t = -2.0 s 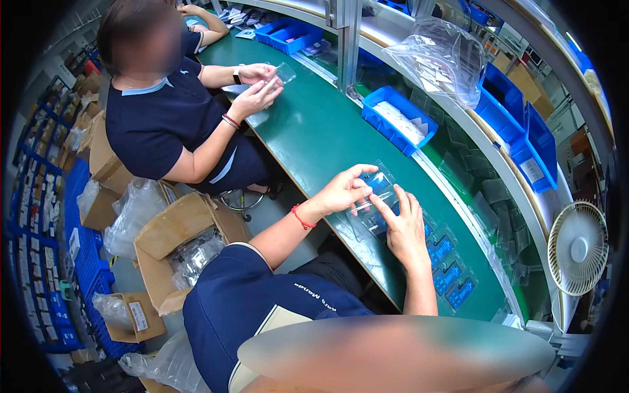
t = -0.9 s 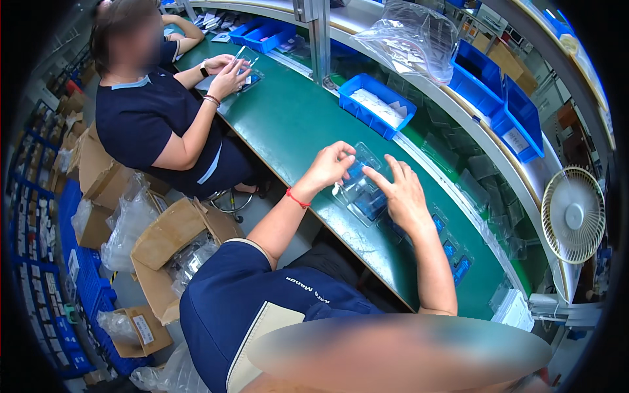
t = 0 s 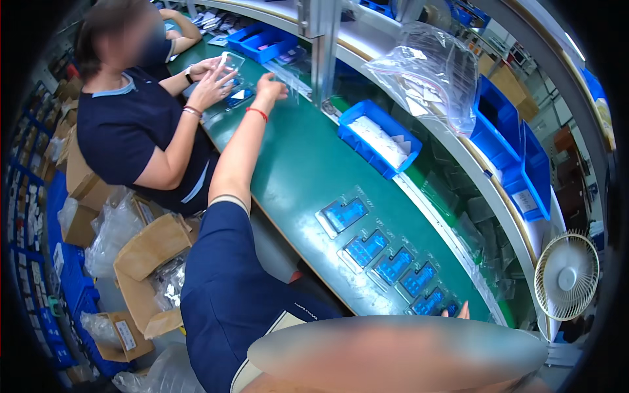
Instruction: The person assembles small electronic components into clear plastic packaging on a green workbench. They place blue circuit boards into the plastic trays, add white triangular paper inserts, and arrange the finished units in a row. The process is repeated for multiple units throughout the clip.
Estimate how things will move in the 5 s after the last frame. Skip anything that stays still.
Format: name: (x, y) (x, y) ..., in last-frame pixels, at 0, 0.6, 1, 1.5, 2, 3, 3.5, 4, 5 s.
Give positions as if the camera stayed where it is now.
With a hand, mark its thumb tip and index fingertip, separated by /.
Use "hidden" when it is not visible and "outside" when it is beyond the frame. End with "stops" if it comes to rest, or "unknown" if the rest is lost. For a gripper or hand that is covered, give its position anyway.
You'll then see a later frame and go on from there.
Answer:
bunch of white paper triangles: hidden hidden hidden hidden (375, 105) (319, 213) (337, 227) (361, 251) (391, 272)
left hand: (282, 85)/(270, 73) (291, 108)/(287, 99) (369, 140)/(371, 130) (378, 128)/(378, 127) (375, 102)/(376, 105) (316, 210)/(321, 209) (337, 220)/(343, 209) (363, 245)/(368, 223) (396, 269)/(403, 250)
right hand: (446, 311)/(467, 302) (412, 327)/(444, 309) (357, 296)/(380, 264) unknown

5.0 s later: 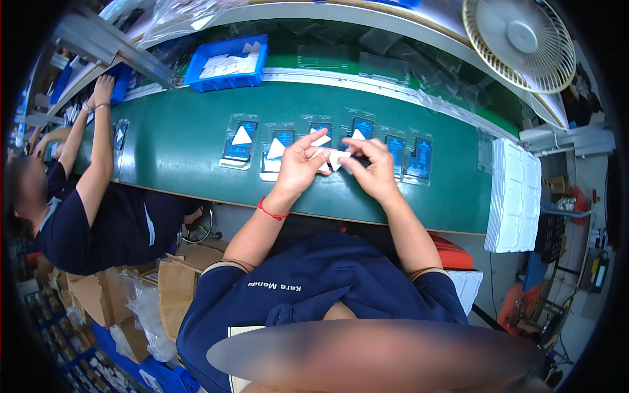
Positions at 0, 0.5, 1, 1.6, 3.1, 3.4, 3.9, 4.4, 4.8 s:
blue board in clear tray: (240, 141) (240, 141) (240, 141) (214, 147) (145, 139) stops
blue board in clear tray: (278, 151) (278, 151) (280, 149) (253, 135) (159, 139) stops
blue board in clear tray: (318, 140) (318, 140) (318, 140) (286, 133) (179, 130) stops
blue board in clear tray: (393, 154) (393, 154) (393, 154) (353, 139) (226, 130) stops
blue board in clear tray: (420, 158) (420, 158) (421, 160) (385, 129) (257, 127) stops
bunch of white paper triangles: (329, 158) (345, 162) hidden hidden hidden hidden hidden hidden hidden
white molded tray: (516, 196) (516, 196) (516, 196) (516, 196) (524, 203) (538, 208) (448, 304) (448, 301) (454, 296)
left hand: (329, 152)/(325, 131) (350, 168)/(340, 129) (304, 159)/(280, 135) (281, 138)/(247, 118) (405, 182)/(409, 173) (383, 163)/(383, 160) (372, 154)/(365, 153) (373, 155)/(368, 154) (379, 161)/(380, 153)
right hand: (344, 159)/(346, 144) (364, 163)/(368, 153) (407, 172)/(429, 145) (358, 169)/(357, 135) (492, 208)/(498, 204) (512, 212)/(520, 208) (446, 269)/(450, 280) (445, 263)/(453, 275) (446, 252)/(447, 258)

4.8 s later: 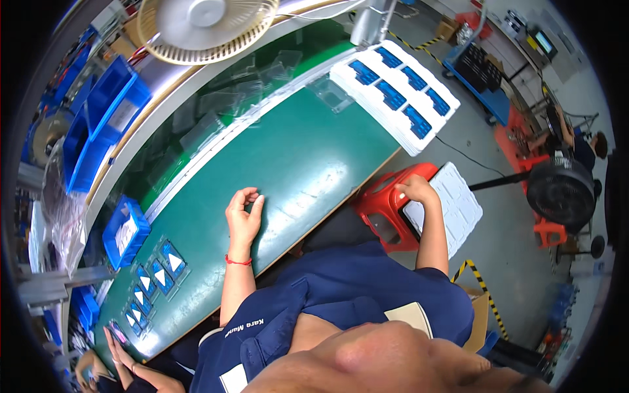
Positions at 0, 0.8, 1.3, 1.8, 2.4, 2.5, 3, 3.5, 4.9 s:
clear plastic tray: (331, 93) (286, 147) (253, 187) (284, 160) (304, 136) stops
clear plastic tray: hidden (200, 134) (200, 134) (200, 134) (200, 135) (202, 131) (201, 132) (215, 200) (225, 230)
left hand: (260, 197)/(255, 191) (263, 192)/(262, 193) (245, 190)/(248, 192) (255, 187)/(258, 190) (256, 189)/(243, 178) (254, 187)/(244, 178) (235, 185)/(235, 181) (195, 191)/(201, 191) (204, 230)/(207, 233)
right hand: (397, 188)/(405, 190) (295, 162)/(295, 150) (258, 199)/(251, 162) (287, 158)/(284, 133) (210, 140)/(189, 133) (213, 137)/(193, 131) (212, 131)/(207, 132) (238, 197)/(236, 197) (232, 218)/(225, 180)

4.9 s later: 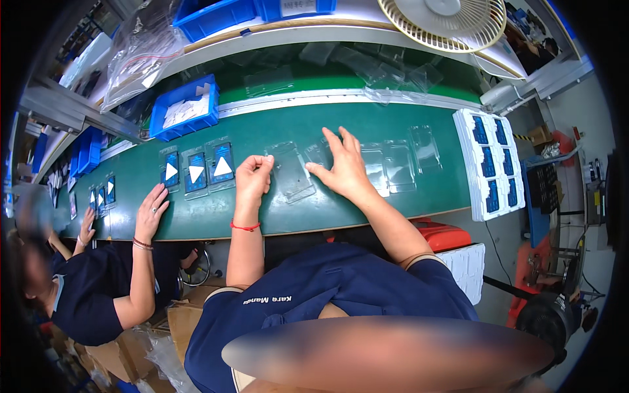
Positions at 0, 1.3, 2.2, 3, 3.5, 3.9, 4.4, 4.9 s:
clear plastic tray: (399, 166) (399, 166) (417, 151) stops
clear plastic tray: (371, 169) (371, 169) (396, 164) (387, 159) stops
clear plastic tray: (320, 160) (356, 162) stops
blue L-shaped board: (512, 192) (512, 192) (512, 192) (511, 193) (494, 194) (509, 171) (510, 155) (487, 159)
left hand: (273, 158)/(271, 162) (326, 193)/(313, 168) (352, 197)/(351, 171) (319, 206)/(319, 196) (319, 207)/(318, 203) stops
right hand: (312, 166)/(329, 130) (423, 110)/(431, 103) (395, 198)/(409, 157) (504, 181)/(514, 181) (484, 184)/(497, 185) (506, 161)/(517, 166) (502, 151)/(516, 151) (477, 151)/(492, 154)

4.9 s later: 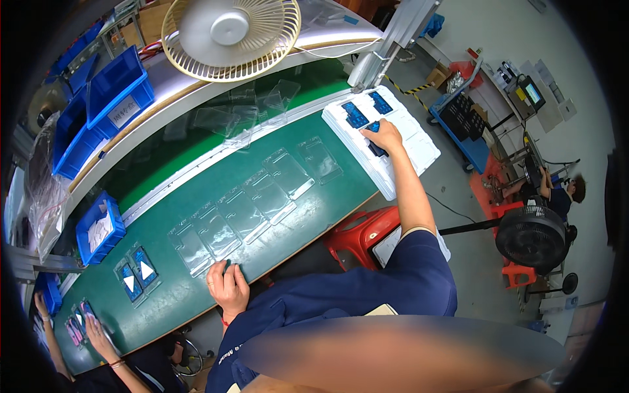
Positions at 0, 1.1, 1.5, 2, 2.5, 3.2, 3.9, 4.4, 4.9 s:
blue L-shaped board: (374, 135) hidden hidden (286, 187) (201, 266) (182, 253) stops
blue L-shaped board: hidden hidden hidden hidden (195, 273) (197, 271) (207, 230) stops
blue L-shaped board: hidden hidden hidden hidden (210, 257) (200, 268) (226, 249) (252, 212) (245, 217)
blue L-shaped board: (377, 146) hidden hidden hidden (198, 270) (195, 274) (216, 257) (228, 245) (285, 185)
blue L-shaped board: (380, 103) hidden hidden hidden hidden (203, 269) (218, 256) (222, 248) (240, 238)
blue L-shaped board: (355, 115) hidden hidden hidden hidden hidden (203, 270) (206, 263) (218, 251)
left hand: (234, 268)/(232, 267) (242, 263)/(239, 265) (242, 264)/(238, 266) (287, 255)/(254, 211) (221, 273)/(210, 249) (210, 282)/(202, 267) (226, 271)/(217, 254) (225, 266)/(219, 248) (230, 256)/(226, 239)
right hand: (363, 132)/(380, 126) (359, 97)/(370, 92) (340, 99)/(354, 94) (274, 161)/(271, 141) (207, 253)/(203, 244) (203, 258)/(199, 244) (215, 250)/(216, 236) (248, 207)/(257, 189) (277, 187)/(285, 181)

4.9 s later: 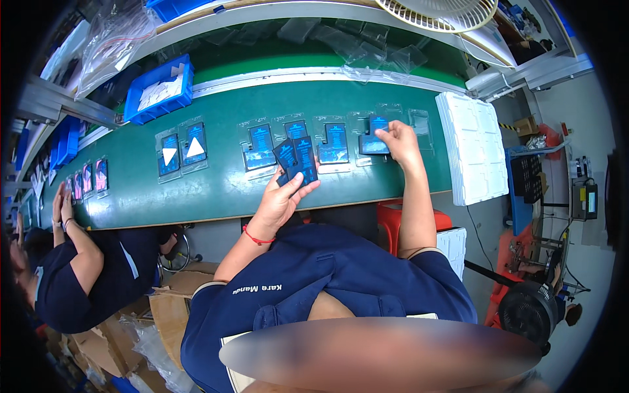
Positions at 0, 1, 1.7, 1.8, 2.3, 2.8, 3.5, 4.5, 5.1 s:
clear plastic tray: (421, 130) (421, 130) (410, 137) (406, 132) (380, 130) stops
blue L-shaped board: (374, 137) (346, 144) stops
blue L-shaped board: (304, 161) (353, 134) stops
blue L-shaped board: (288, 162) (312, 156) (409, 136) (405, 131) (379, 129) stops
bunch of white paper triangles: hidden hidden hidden hidden (179, 86) hidden hidden hidden (192, 118)
left hand: (302, 173)/(304, 154) (322, 167)/(313, 143) (322, 165)/(319, 138) (319, 164)/(315, 138) (183, 94)/(178, 83) (161, 94)/(163, 86) (161, 90)/(157, 87) (153, 96)/(155, 90) (190, 117)/(195, 111)
right hand: (371, 134)/(380, 133) (374, 133)/(388, 128) (408, 130)/(413, 119) (401, 130)/(408, 118) (373, 130)/(386, 115) (373, 131)/(385, 115) (372, 132)/(385, 115) (371, 132)/(384, 115) (262, 125)/(264, 107)

